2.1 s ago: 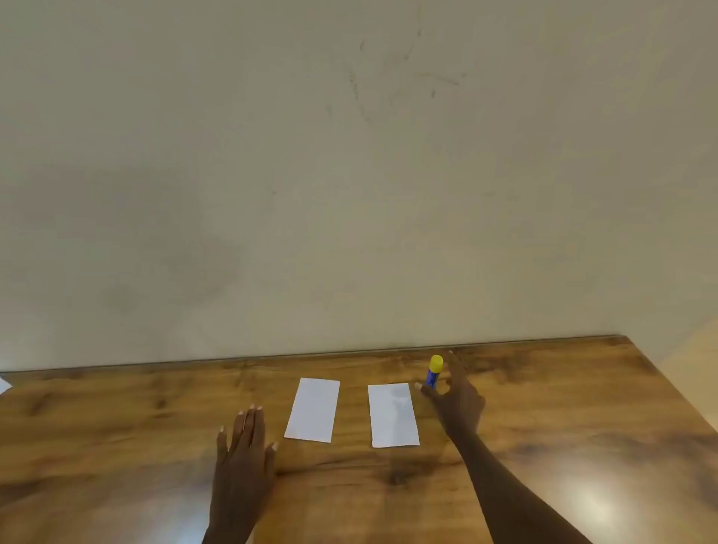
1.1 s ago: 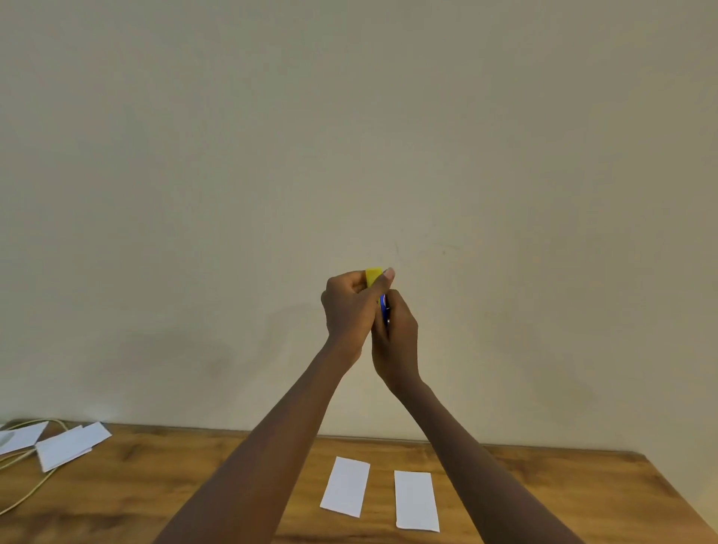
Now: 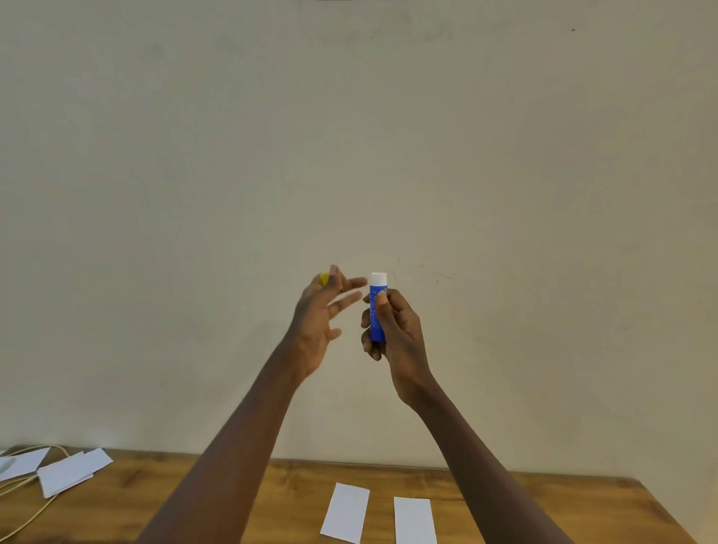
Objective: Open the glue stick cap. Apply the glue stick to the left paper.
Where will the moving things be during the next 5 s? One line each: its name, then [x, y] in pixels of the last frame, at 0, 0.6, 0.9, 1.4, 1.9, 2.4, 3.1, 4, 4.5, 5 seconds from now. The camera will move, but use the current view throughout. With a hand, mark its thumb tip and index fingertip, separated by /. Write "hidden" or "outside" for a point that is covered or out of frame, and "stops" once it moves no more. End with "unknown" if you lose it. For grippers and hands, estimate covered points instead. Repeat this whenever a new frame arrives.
blue glue stick: [378, 307] [366, 295] [368, 291] [376, 290] [379, 294] [376, 294] [380, 297] stops
yellow glue cap: [324, 278] [328, 280] [327, 273] [337, 272] [343, 273] [344, 276] [347, 275] stops
left hand: [342, 266]/[355, 280] [369, 277]/[346, 290] [362, 268]/[349, 285] [375, 271]/[355, 285] [378, 274]/[356, 287] [379, 275]/[356, 289] [380, 275]/[354, 290] [386, 276]/[359, 291] stops
right hand: [375, 296]/[361, 309] [362, 313]/[369, 304] [385, 306]/[383, 291] [389, 308]/[369, 316] [393, 306]/[369, 318] [379, 314]/[378, 317] [391, 309]/[368, 321] [381, 316]/[384, 318] [396, 312]/[372, 325] [382, 316]/[379, 318]

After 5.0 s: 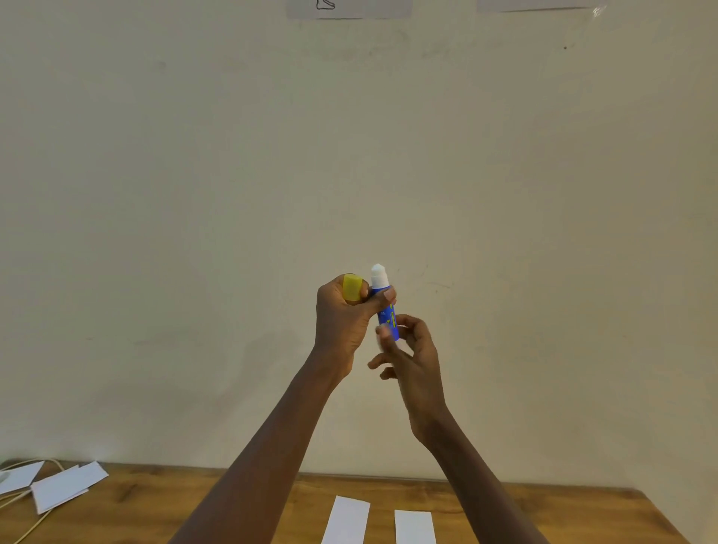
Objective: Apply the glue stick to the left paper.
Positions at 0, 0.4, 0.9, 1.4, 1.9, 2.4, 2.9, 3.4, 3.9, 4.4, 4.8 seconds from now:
blue glue stick: [385, 307] [387, 306] [383, 312] [381, 317] [375, 367] [373, 458] [355, 534] [372, 523] [358, 509] [363, 518] [350, 534]
yellow glue cap: [352, 287] [352, 287] [347, 296] [349, 305] [349, 353] [341, 446] [311, 519] outside outside stops
left hand: [385, 290]/[358, 302] [384, 288]/[358, 301] [383, 297]/[359, 311] [384, 308]/[359, 323] [378, 356]/[357, 366] [366, 443]/[354, 458] [324, 522]/[317, 524] outside/[294, 532] outside outside outside
right hand: [382, 327]/[379, 329] [385, 327]/[378, 334] [399, 328]/[373, 339] [395, 340]/[377, 346] [387, 385]/[383, 371] [363, 461]/[366, 456] outside/[354, 527] [351, 540]/[361, 518] [358, 497]/[351, 493] [342, 519]/[345, 516] [332, 537]/[336, 538]

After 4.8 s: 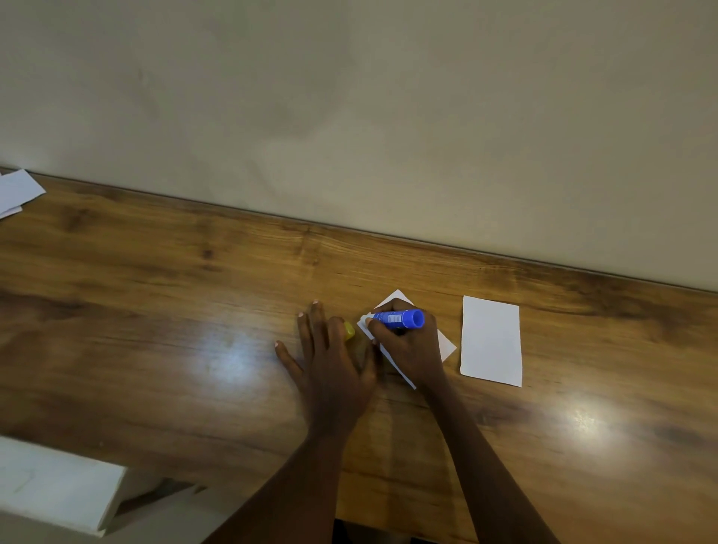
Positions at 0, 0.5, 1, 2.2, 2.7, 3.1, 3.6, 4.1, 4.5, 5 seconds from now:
blue glue stick: [395, 320] [398, 323] [417, 308] [412, 321] [392, 327] [423, 301] [442, 297] [414, 328] [414, 301] [394, 320]
white paper slip: [402, 340] [402, 340] [402, 340] [393, 331] [398, 325] [398, 325] [398, 325] [391, 324] [391, 339] [390, 335]
right hand: [369, 320]/[374, 319] [370, 320]/[376, 316] [395, 299]/[404, 295] [384, 319]/[393, 302] [372, 337]/[375, 318] [399, 306]/[409, 290] [423, 295]/[436, 275] [404, 339]/[390, 302] [389, 297]/[386, 279] [372, 312]/[375, 310]

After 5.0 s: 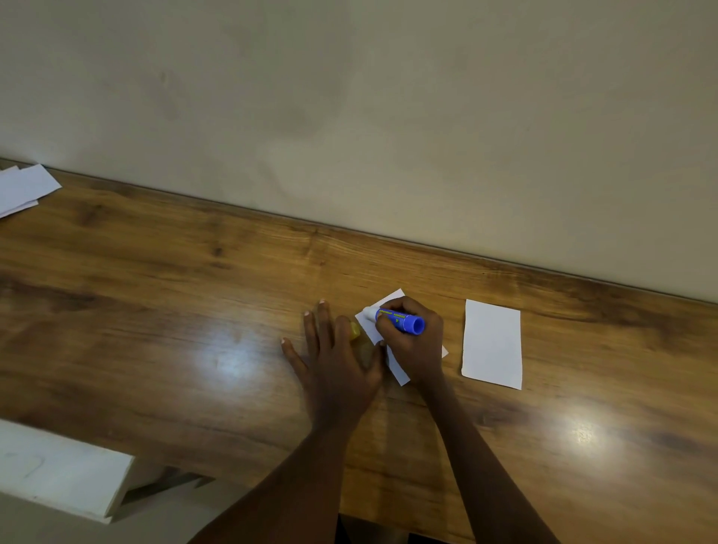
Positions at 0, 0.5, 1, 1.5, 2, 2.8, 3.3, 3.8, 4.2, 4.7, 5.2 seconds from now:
blue glue stick: [398, 321] [420, 310] [403, 358] [427, 326] [411, 315] [419, 314] [465, 314] [433, 320] [437, 326] [439, 320] [436, 317]
white paper slip: [395, 338] [395, 338] [397, 325] [394, 323] [384, 328] [392, 325] stops
left hand: [379, 346]/[345, 321] [378, 345]/[344, 321] [377, 345]/[343, 319] [374, 337]/[344, 323] [377, 343]/[340, 315] [376, 344]/[342, 320] [375, 343]/[341, 316] [374, 346]/[342, 318] [374, 347]/[344, 321] [377, 338]/[343, 320] [375, 332]/[344, 321]
right hand: [377, 312]/[380, 311] [404, 295]/[413, 292] [383, 351]/[398, 323] [419, 337]/[401, 309] [388, 307]/[386, 304] [402, 309]/[414, 302] [437, 304]/[451, 286] [422, 346]/[421, 305] [424, 377]/[427, 320] [433, 370]/[430, 317] [432, 344]/[429, 301]

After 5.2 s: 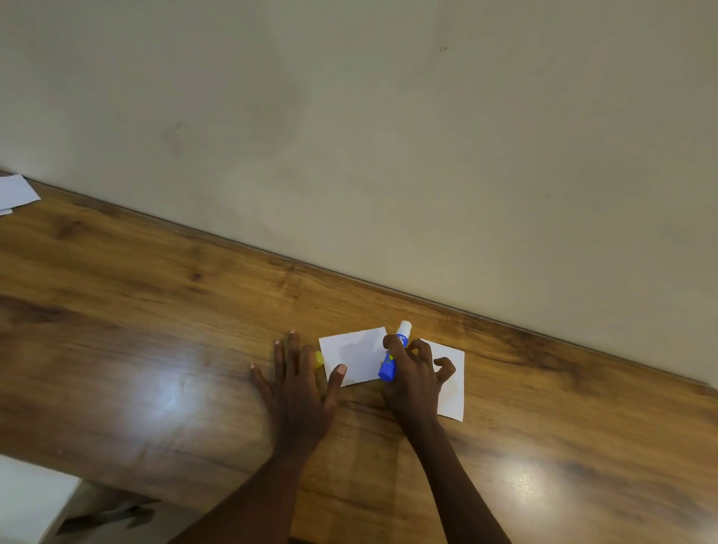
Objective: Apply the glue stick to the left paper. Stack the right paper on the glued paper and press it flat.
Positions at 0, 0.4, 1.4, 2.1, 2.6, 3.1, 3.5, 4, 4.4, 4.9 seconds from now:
blue glue stick: [395, 352] [416, 343] [607, 443] [602, 447] stops
yellow glue cap: [319, 359] [310, 360] [547, 434] [540, 435] stops
white paper slip: [449, 380] [449, 380] [449, 380] [449, 380] [444, 375] [426, 363] [379, 360] [373, 356] [365, 357] [371, 355]
left hand: [341, 362]/[312, 351] [326, 362]/[306, 349] [561, 436]/[543, 397] [441, 368]/[431, 345] [432, 387]/[420, 363] [314, 376]/[307, 354] [326, 367]/[317, 342] [336, 365]/[320, 344] [345, 371]/[327, 342] [345, 370]/[336, 342]
right hand: [390, 377]/[389, 338] [387, 362]/[394, 337] [587, 440]/[610, 435] [520, 414]/[524, 387] [433, 387]/[463, 382] [437, 340]/[428, 335] [382, 339]/[378, 334] [377, 332]/[370, 325] [378, 334]/[369, 321] [365, 358]/[369, 333]

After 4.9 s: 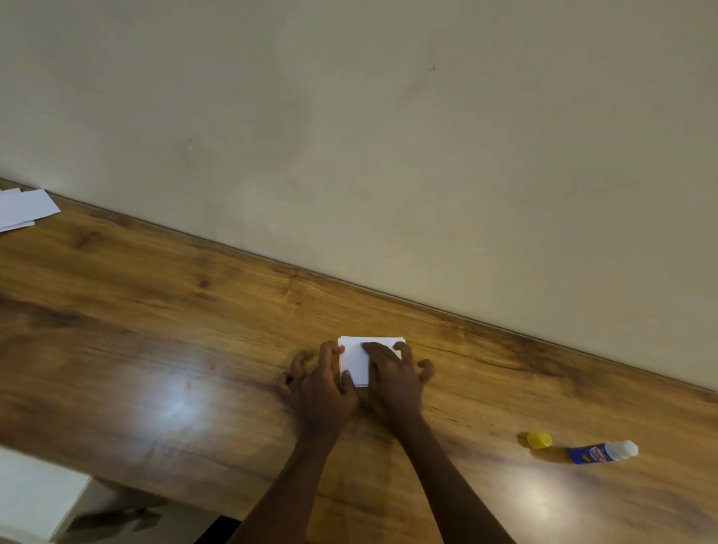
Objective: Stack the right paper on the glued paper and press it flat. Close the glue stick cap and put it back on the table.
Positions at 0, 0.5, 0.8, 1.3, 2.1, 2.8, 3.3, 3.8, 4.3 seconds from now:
blue glue stick: [602, 452] [602, 452] [602, 452] [602, 452] [604, 449] [606, 447] [642, 285] outside outside
yellow glue cap: [540, 440] [540, 440] [540, 440] [540, 440] [540, 440] [522, 429] [508, 241] outside outside
white paper slip: [366, 360] [366, 360] [366, 360] [387, 343] [395, 330] stops
left hand: [346, 374]/[337, 347] [349, 382]/[336, 354] [343, 373]/[330, 350] [336, 370]/[328, 336] [475, 434]/[445, 378] [535, 439]/[532, 401] [531, 236]/[535, 225] outside unknown
right hand: [365, 362]/[369, 339] [394, 411]/[397, 389] [345, 414]/[346, 404] [366, 386]/[371, 368] [634, 378]/[627, 350] [586, 449]/[593, 440] [608, 272]/[618, 267] outside outside/[641, 85]

